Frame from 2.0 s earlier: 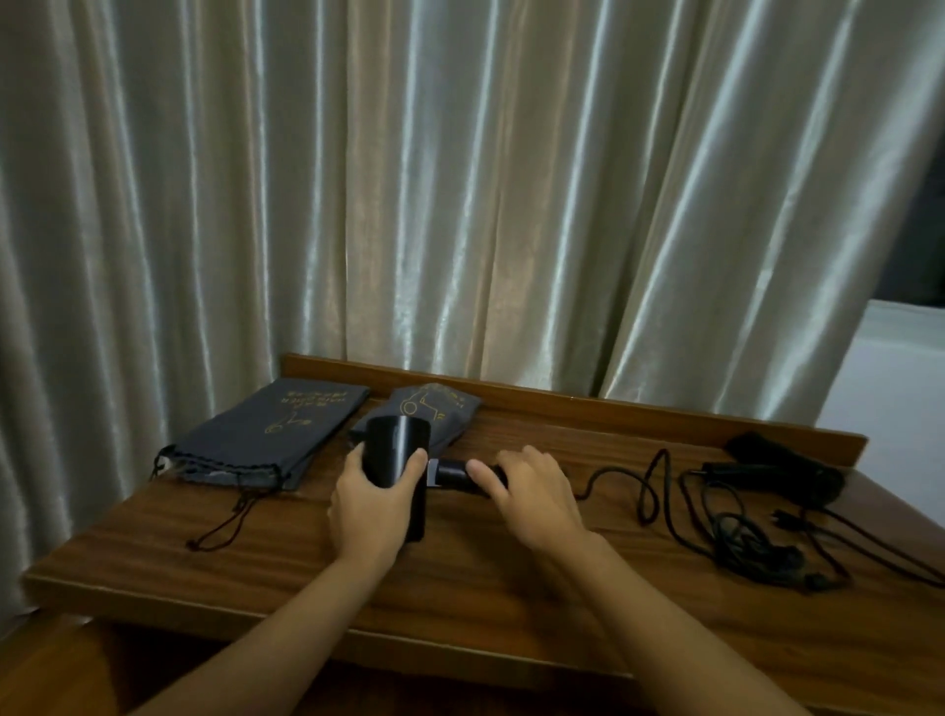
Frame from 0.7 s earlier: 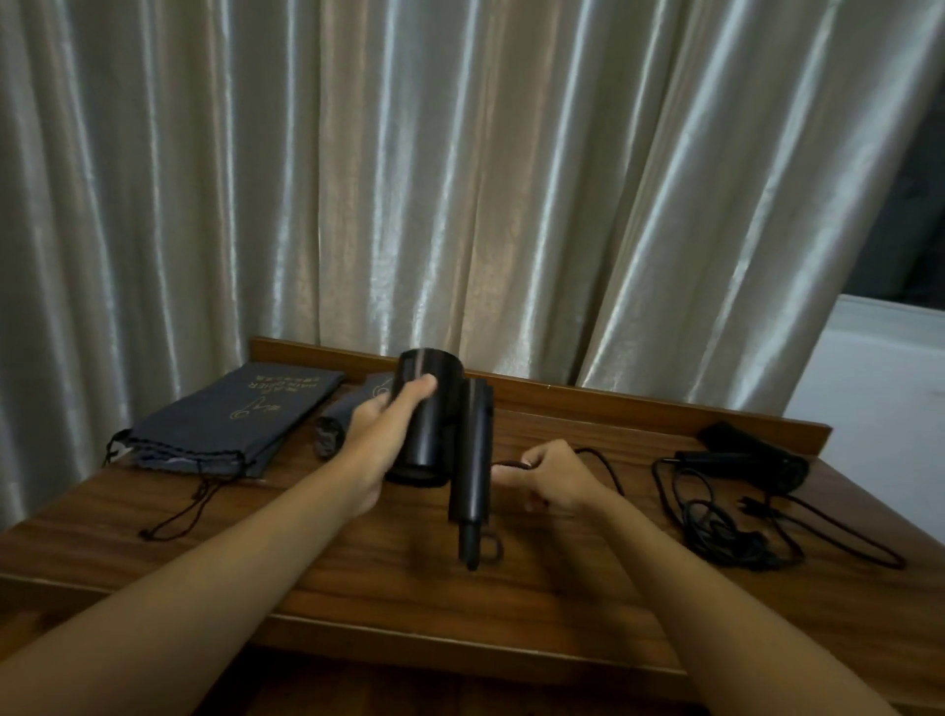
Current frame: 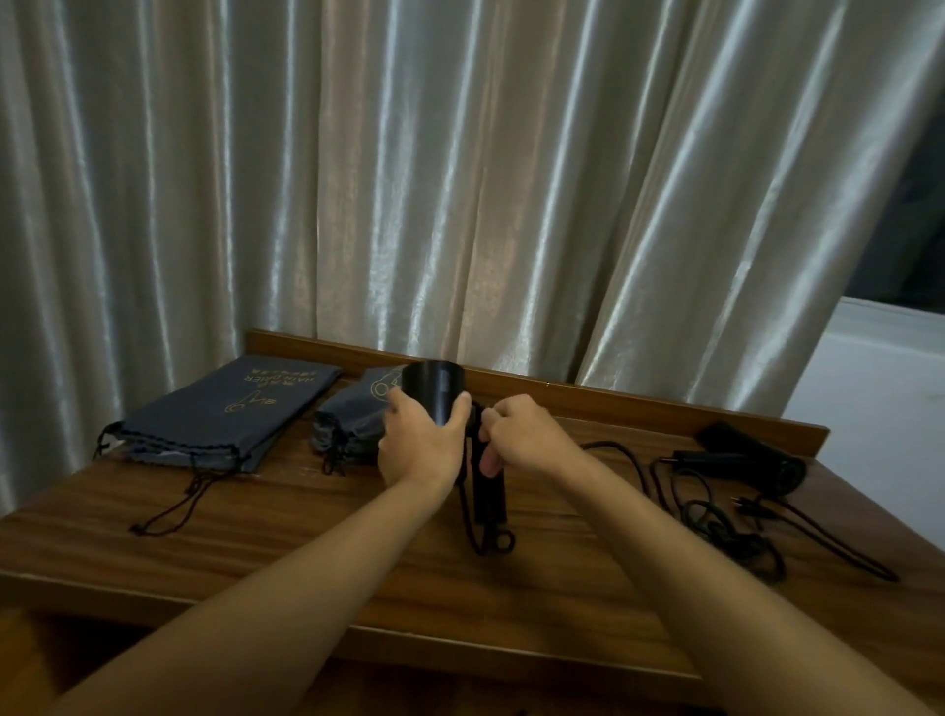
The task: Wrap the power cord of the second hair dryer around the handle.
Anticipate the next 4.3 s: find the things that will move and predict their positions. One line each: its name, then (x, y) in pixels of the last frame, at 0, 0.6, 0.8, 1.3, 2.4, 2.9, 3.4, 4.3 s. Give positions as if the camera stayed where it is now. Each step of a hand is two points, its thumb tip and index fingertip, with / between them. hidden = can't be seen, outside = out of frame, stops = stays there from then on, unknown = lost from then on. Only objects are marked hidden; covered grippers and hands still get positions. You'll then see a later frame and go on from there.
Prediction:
black folding hair dryer: (450, 421) (387, 382) (387, 383) (387, 388) (392, 405) (397, 389) (410, 474) (417, 370)
left hand: (462, 390)/(407, 393) (363, 336)/(341, 365) (366, 337)/(345, 371) (382, 339)/(384, 369) (372, 368)/(339, 403) (400, 344)/(407, 375) (451, 444)/(411, 426) (394, 336)/(425, 361)
right hand: (481, 411)/(475, 439) (538, 518)/(542, 572) (543, 531)/(533, 575) (569, 498)/(596, 547) (515, 488)/(506, 520) (565, 501)/(586, 535) (563, 337)/(577, 375) (525, 479)/(545, 528)

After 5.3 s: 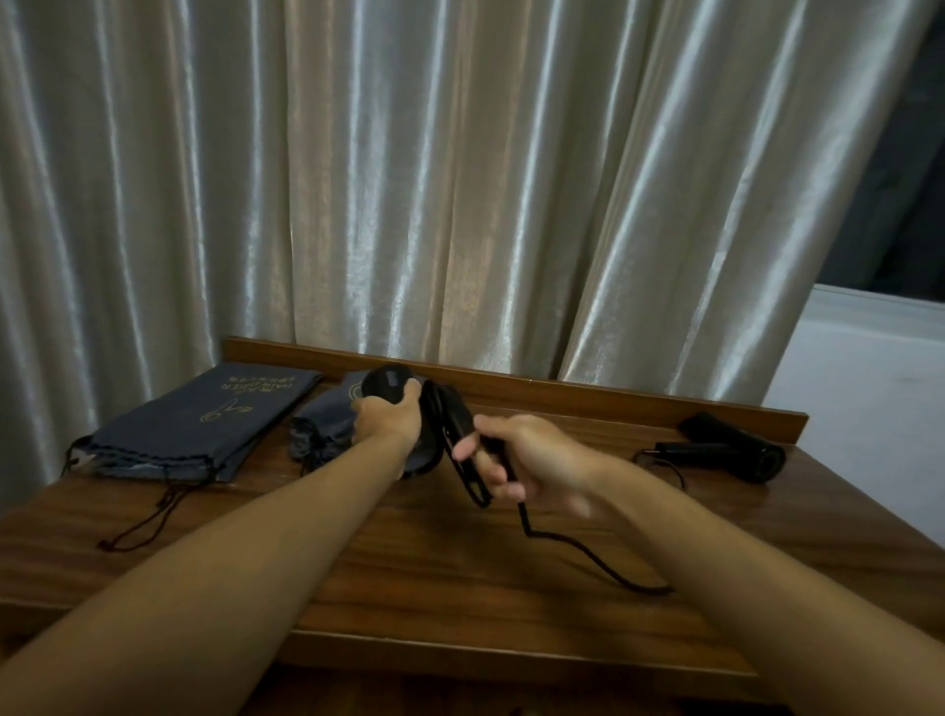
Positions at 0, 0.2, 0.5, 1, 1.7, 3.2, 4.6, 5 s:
black folding hair dryer: (427, 425) (406, 414) (403, 406) (400, 466) (432, 378) (444, 418) (413, 439) (421, 449)
left hand: (411, 378)/(372, 404) (386, 374)/(357, 407) (378, 375)/(381, 402) (428, 421)/(414, 437) (425, 337)/(375, 360) (441, 375)/(390, 391) (393, 389)/(444, 420) (404, 399)/(451, 429)
right hand: (481, 416)/(456, 452) (486, 460)/(470, 520) (501, 518)/(507, 569) (547, 427)/(584, 447) (513, 401)/(503, 432) (491, 418)/(471, 439) (517, 472)/(515, 473) (523, 457)/(534, 430)

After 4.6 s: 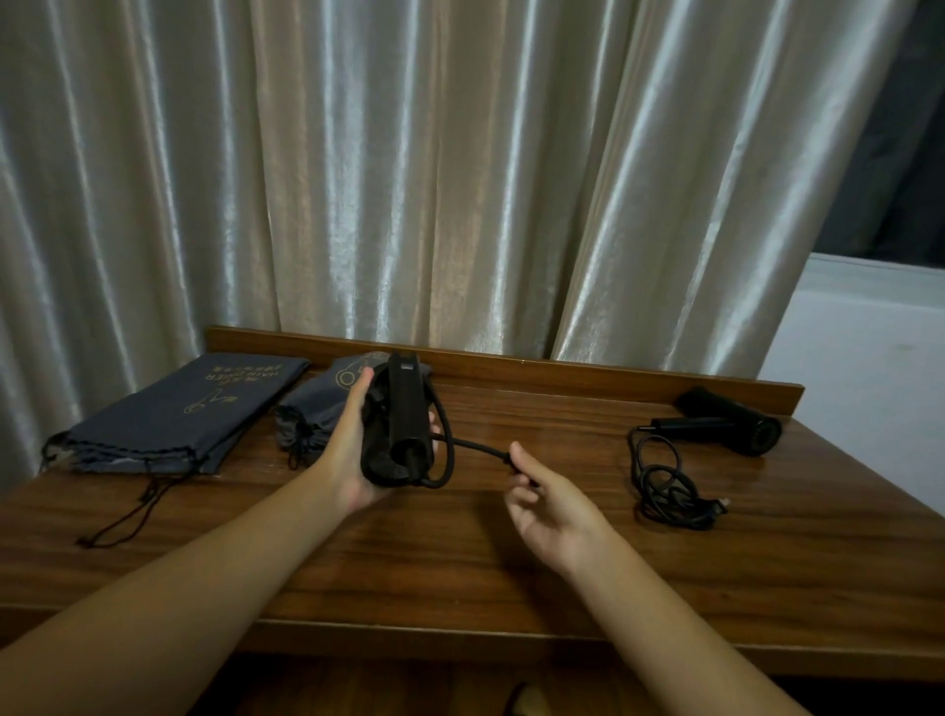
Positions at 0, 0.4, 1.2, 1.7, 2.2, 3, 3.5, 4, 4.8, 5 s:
black folding hair dryer: (399, 422) (408, 432) (413, 443) (419, 463) (420, 474) (414, 474) (403, 463) (411, 459) (426, 444) (429, 456)
left hand: (375, 372)/(430, 402) (387, 382)/(438, 411) (396, 391)/(444, 419) (404, 409)/(445, 439) (407, 419)/(443, 442) (398, 420)/(438, 443) (380, 423)/(427, 437) (375, 426)/(424, 444) (387, 416)/(360, 473) (412, 422)/(361, 450)
right hand: (506, 453)/(505, 453) (512, 437)/(523, 410) (474, 435)/(468, 426) (475, 477)/(465, 453) (488, 518)/(481, 506) (455, 485)/(464, 491) (438, 477)/(444, 460) (462, 468)/(457, 445) (523, 478)/(498, 492) (521, 481)/(507, 494)

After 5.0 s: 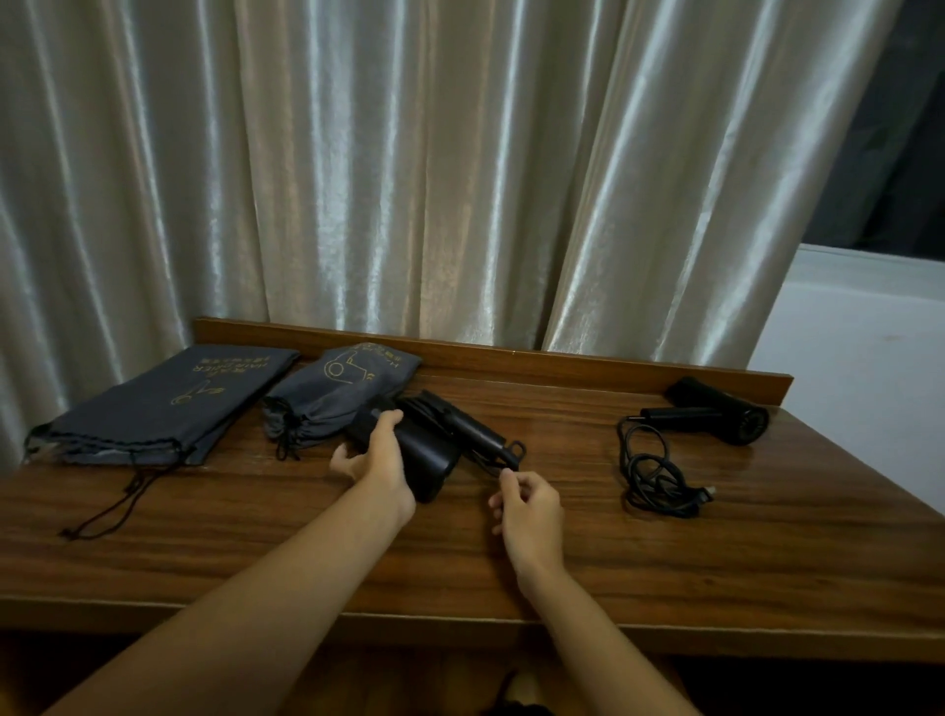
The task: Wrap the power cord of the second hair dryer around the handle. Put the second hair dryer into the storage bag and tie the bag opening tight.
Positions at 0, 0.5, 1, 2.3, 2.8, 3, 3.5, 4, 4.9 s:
black folding hair dryer: (418, 446) (436, 454) (471, 446) (478, 441) (478, 441) (478, 441) (478, 441) (478, 441) (469, 445)
gray drawstring storage bag: (170, 399) (170, 399) (170, 399) (170, 399) (170, 399) (164, 389) (190, 388) (259, 409) (280, 426)
left hand: (400, 412)/(349, 440) (407, 421)/(381, 438) (443, 463)/(421, 428) (319, 462)/(326, 449) (45, 469)/(40, 449) (41, 472)/(42, 448) (132, 416)/(133, 397) (230, 488)/(256, 466) (307, 523)/(320, 463)
right hand: (509, 470)/(494, 483) (518, 451)/(510, 461) (526, 466)/(574, 438) (429, 487)/(426, 475) (132, 432)/(172, 413) (170, 421)/(180, 423) (222, 361)/(226, 363) (376, 421)/(368, 404) (466, 477)/(501, 417)

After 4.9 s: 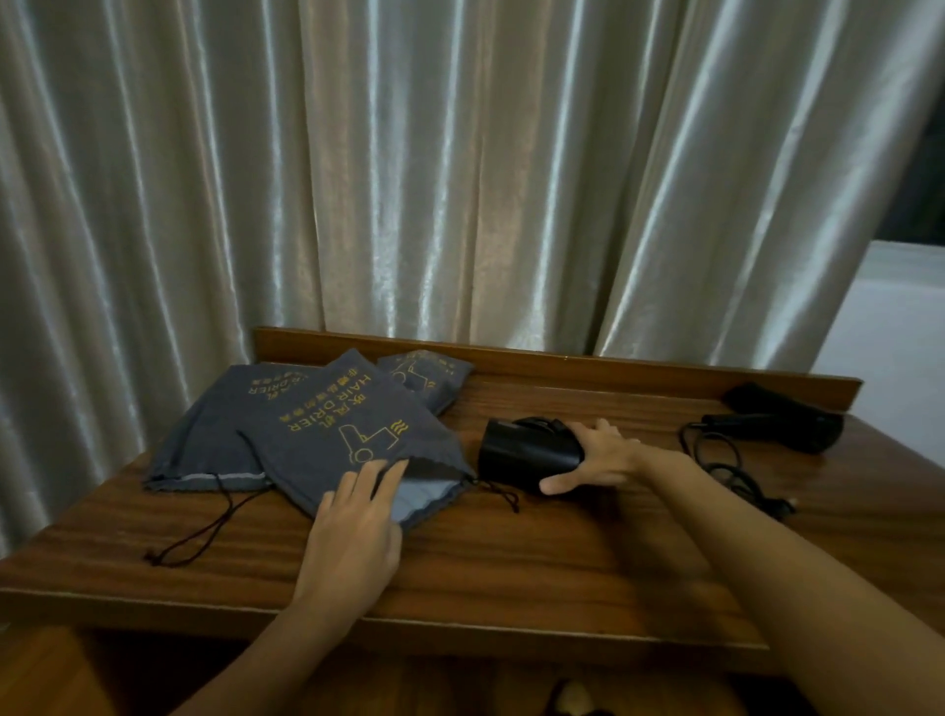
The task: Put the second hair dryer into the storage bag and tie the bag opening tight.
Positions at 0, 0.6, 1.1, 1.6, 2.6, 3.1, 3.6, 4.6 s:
black folding hair dryer: (534, 453) (534, 470) (436, 458) (434, 477) (423, 479) (437, 505) (356, 421) hidden
gray drawstring storage bag: (354, 435) (344, 427) (310, 424) (324, 417) (332, 420) (335, 434) (356, 371) (517, 351)
left hand: (387, 532)/(396, 472) (406, 473)/(415, 396) (379, 483)/(403, 409) (404, 446)/(423, 425) (396, 480)/(391, 459) (347, 520)/(337, 491) (264, 384)/(279, 381) (448, 227)/(452, 237)
right hand: (540, 487)/(564, 425) (550, 524)/(556, 440) (446, 496)/(477, 431) (389, 511)/(465, 430) (420, 476)/(447, 460) (439, 468)/(424, 462) (421, 356)/(415, 372) (603, 228)/(578, 244)

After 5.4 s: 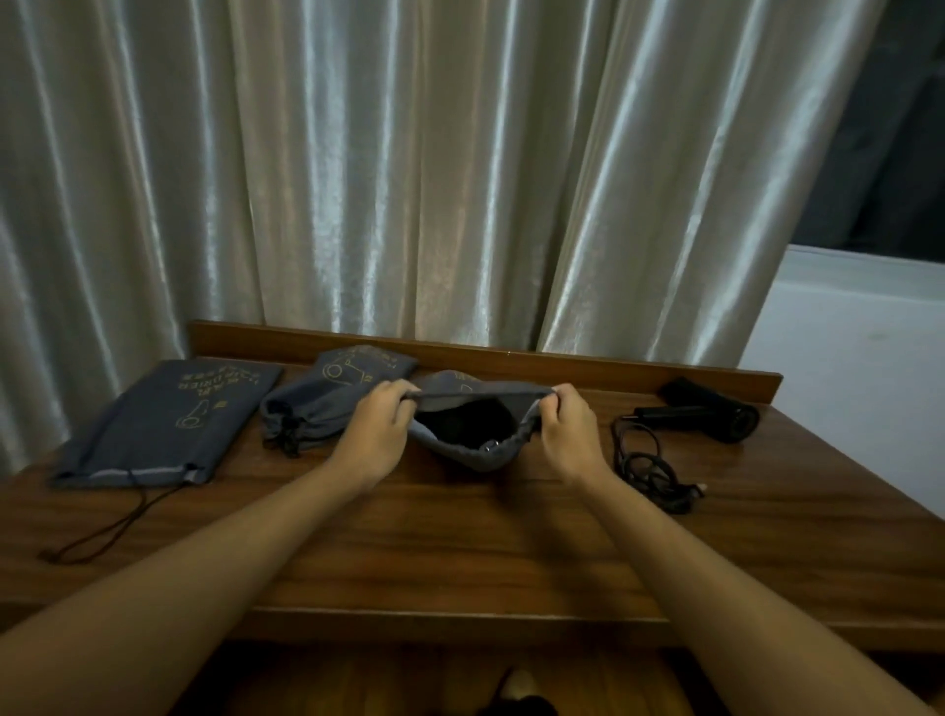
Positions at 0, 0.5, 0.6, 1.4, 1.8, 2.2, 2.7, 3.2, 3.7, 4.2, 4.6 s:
gray drawstring storage bag: (471, 413) (457, 446) stops
left hand: (408, 396)/(422, 399) (381, 499)/(360, 505) (355, 493)/(338, 508) (431, 507)/(414, 487) (429, 522)/(450, 537) (456, 528)/(470, 542) (441, 544)/(469, 538) (468, 518)/(469, 536) (457, 528)/(459, 518) (464, 546)/(469, 540) (466, 561)/(469, 554)
right hand: (551, 397)/(535, 410) (535, 506)/(555, 522) (556, 516)/(571, 535) (482, 522)/(496, 501) (485, 529)/(477, 548) (471, 561)/(428, 525) (460, 513)/(442, 524) (467, 511)/(439, 516) (474, 522)/(467, 524) (469, 514)/(462, 515) (464, 515)/(464, 508)

